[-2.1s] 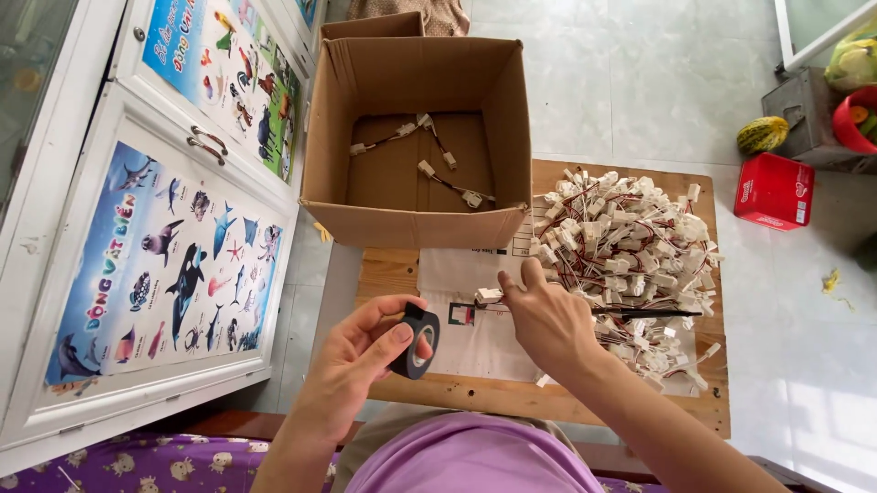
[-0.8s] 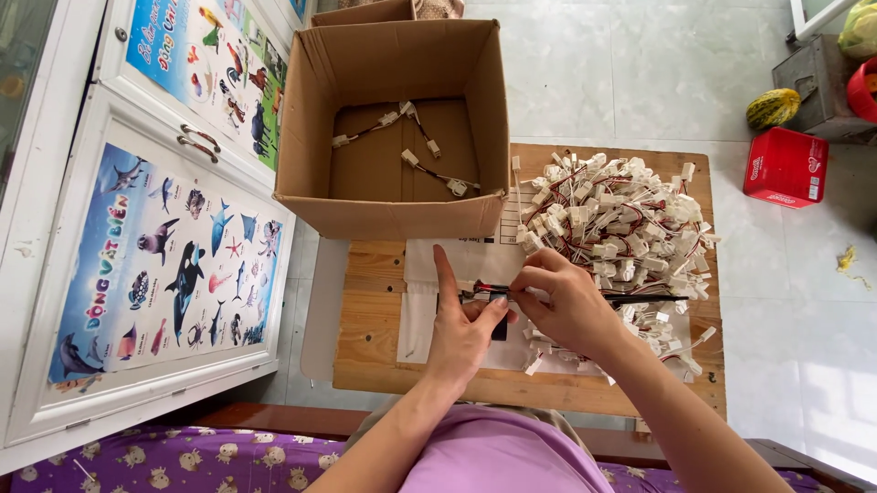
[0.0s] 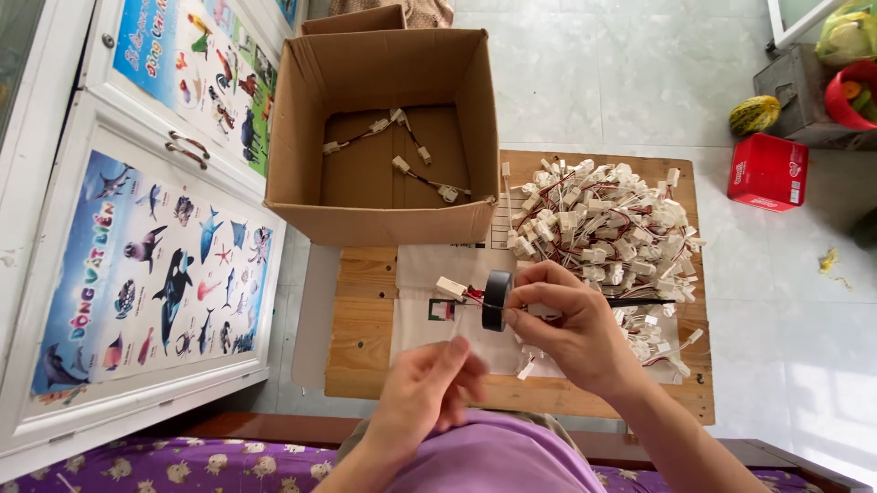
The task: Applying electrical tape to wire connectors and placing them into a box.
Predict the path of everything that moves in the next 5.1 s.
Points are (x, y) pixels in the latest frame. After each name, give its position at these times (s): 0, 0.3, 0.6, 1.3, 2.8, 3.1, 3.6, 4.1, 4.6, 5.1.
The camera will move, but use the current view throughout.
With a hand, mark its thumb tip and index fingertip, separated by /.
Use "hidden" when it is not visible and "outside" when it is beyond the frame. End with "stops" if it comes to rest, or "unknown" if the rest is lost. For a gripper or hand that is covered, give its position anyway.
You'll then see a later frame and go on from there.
black electrical tape roll: (496, 300) (476, 338) (481, 376) (463, 346) (467, 367) (468, 334) (479, 340) (448, 331) (473, 341) (469, 384)
wire harness with white connectors: (491, 299) (478, 345) (483, 348) (494, 355) (479, 371) (472, 353) (479, 333) (485, 335) (496, 321) (491, 360)
left hand: (452, 335)/(469, 339) (434, 285)/(485, 305) (477, 385)/(468, 299) (436, 333)/(456, 297) (422, 311)/(452, 315) (418, 302)/(448, 324) (470, 376)/(455, 337) (478, 359)/(471, 335) (486, 343)/(481, 323) (480, 331)/(490, 336)
right hand: (513, 317)/(508, 311) (501, 350)/(492, 341) (499, 343)/(497, 346) (494, 363)/(490, 361) (476, 375)/(473, 369) (479, 366)/(480, 364) (509, 337)/(506, 340) (488, 342)/(479, 316) (500, 325)/(502, 315) (494, 346)/(491, 335)

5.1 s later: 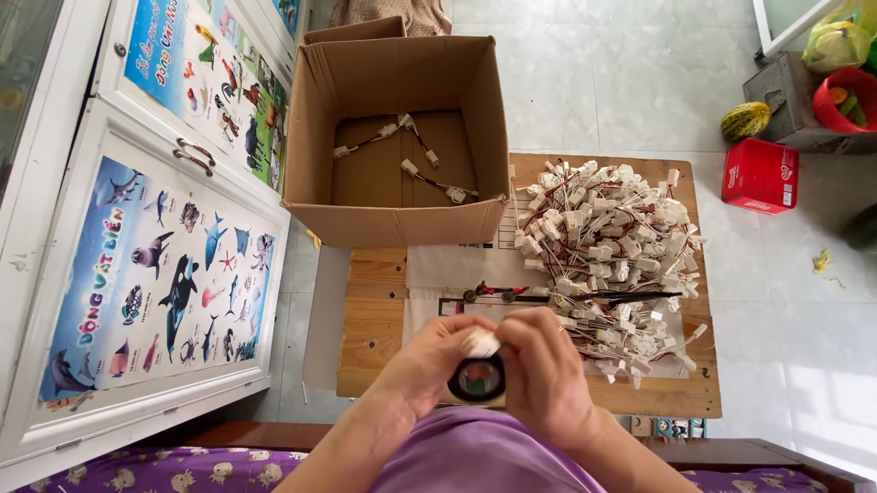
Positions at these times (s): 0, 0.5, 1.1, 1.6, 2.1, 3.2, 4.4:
black electrical tape roll: (477, 377) (474, 290) (470, 277) (474, 253) (356, 151) (403, 320) (498, 317)
wire harness with white connectors: (499, 352) (513, 349) (515, 327) (497, 314) (392, 149) (369, 161) (369, 161)
left hand: (488, 325)/(497, 330) (475, 293)/(467, 259) (511, 293)/(482, 257) (507, 257)/(482, 224) (382, 143)/(353, 129) (392, 308)/(403, 292) (500, 309)/(432, 259)
right hand: (503, 337)/(501, 326) (514, 325)/(497, 313) (506, 327)/(493, 324) (509, 299)/(491, 283) (610, 322)/(618, 311) (488, 288)/(482, 266) (513, 305)/(513, 295)

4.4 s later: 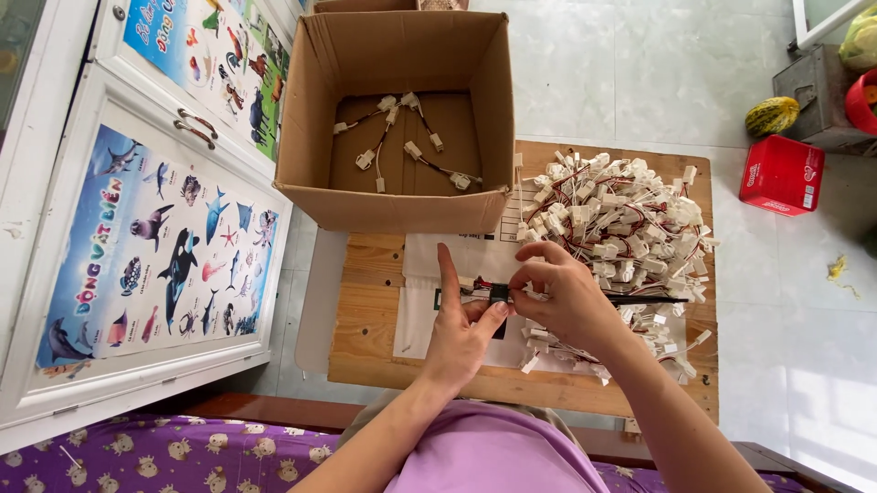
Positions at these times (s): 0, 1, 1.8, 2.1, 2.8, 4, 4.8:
black electrical tape roll: (497, 311) (495, 307) (476, 312) (473, 350) (449, 389) (468, 311) (439, 368)
wire harness with white connectors: (504, 289) (497, 281) (481, 340) (488, 305) (463, 352) (460, 320) (466, 327)
left hand: (500, 304)/(434, 247) (465, 307)/(431, 268) (474, 292)/(482, 291) (473, 376)/(474, 317) (399, 300)/(459, 321) (442, 333)/(433, 268) (454, 330)/(459, 339)
right hand: (514, 300)/(515, 289) (509, 293)/(511, 283) (492, 352)/(491, 341) (496, 317)/(495, 313) (474, 354)/(473, 341) (470, 340)/(473, 339) (467, 337)/(462, 322)

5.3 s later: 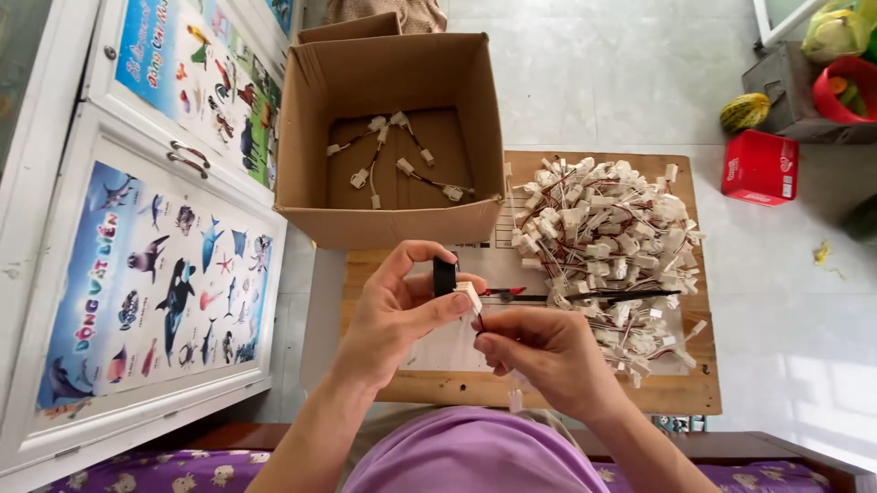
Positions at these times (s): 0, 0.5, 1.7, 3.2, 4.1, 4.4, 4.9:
black electrical tape roll: (444, 279) (448, 265) (351, 244) (497, 312) (484, 322) (484, 322) (487, 342)
wire harness with white connectors: (489, 342) (491, 318) (393, 168) stops
wire harness with white connectors: hidden hidden (562, 229) (504, 285) (486, 297) (529, 276) (544, 285)
left hand: (459, 293)/(448, 262) (484, 276)/(459, 241) (365, 257)/(347, 223) (493, 294)/(433, 246) (467, 346)/(479, 351) (488, 354)/(474, 350) (480, 372)/(481, 356)
right hand: (490, 341)/(480, 328) (489, 330)/(477, 316) (556, 233)/(553, 233) (512, 295)/(511, 287) (513, 306)/(516, 298) (540, 285)/(539, 284) (546, 287)/(536, 287)

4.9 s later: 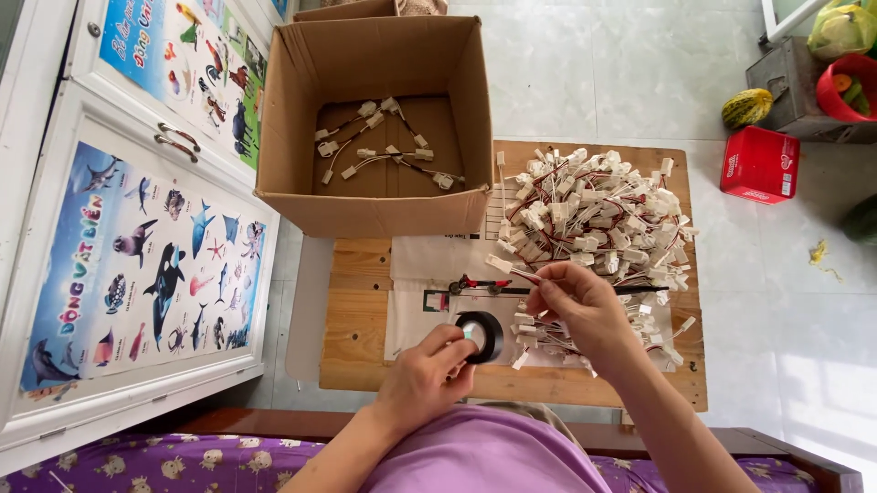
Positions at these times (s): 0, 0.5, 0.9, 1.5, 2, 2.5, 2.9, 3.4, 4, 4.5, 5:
black electrical tape roll: (478, 337) (467, 339) (470, 342) (482, 314) (483, 312) (479, 309) (474, 307) (479, 317) (482, 321) (481, 316) (480, 311)
wire harness with white connectors: (539, 281) (498, 274) (488, 282) (492, 285) (490, 285) (486, 281) (483, 293) (489, 288) stops
left hand: (471, 366)/(473, 350) (488, 360)/(481, 354) (489, 367)/(482, 356) (492, 331)/(502, 332) (489, 301)/(496, 320) (480, 286)/(491, 310) (484, 315)/(491, 317) (480, 323)/(489, 326) (480, 316)/(488, 330) (477, 292)/(487, 313) (478, 290)/(486, 315)
right hand: (540, 283)/(530, 282) (505, 282)/(500, 277) (497, 279)/(492, 273) (503, 293)/(498, 284) (499, 292)/(497, 281) (495, 292)/(492, 282) (488, 300)/(492, 293) (496, 291)/(500, 283) (500, 292)/(496, 287) stops

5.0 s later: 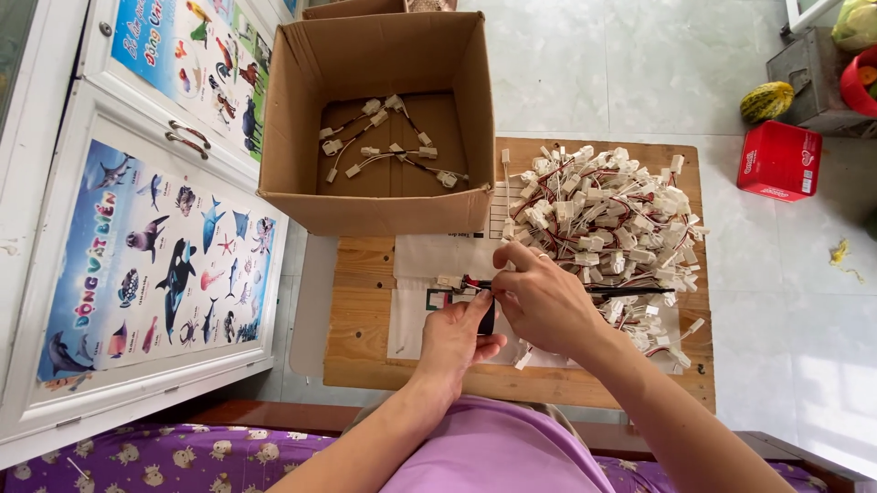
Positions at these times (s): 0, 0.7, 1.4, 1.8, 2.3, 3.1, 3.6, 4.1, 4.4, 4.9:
black electrical tape roll: (485, 314) (480, 316) (489, 270) (491, 303) (489, 274) (481, 312) (487, 313) (471, 310) (466, 318) (481, 314)
wire harness with white connectors: (493, 286) (490, 298) (492, 307) (500, 321) (492, 299) (498, 306) (471, 329) (475, 328) (491, 316) (502, 308)
left hand: (483, 292)/(492, 317) (478, 316)/(494, 315) (482, 311)/(483, 285) (470, 301)/(476, 242) (486, 344)/(453, 267) (491, 326)/(467, 245) (414, 254)/(458, 224) (468, 342)/(466, 273) (478, 336)/(457, 288) (484, 317)/(476, 293)
right hand: (503, 298)/(496, 293) (491, 308)/(492, 298) (513, 317)/(512, 305) (508, 337)/(508, 322) (508, 307)/(505, 307) (501, 315)/(502, 322) (486, 336)/(475, 317) (493, 337)/(492, 340) (488, 330)/(474, 300) (500, 305)/(495, 294)

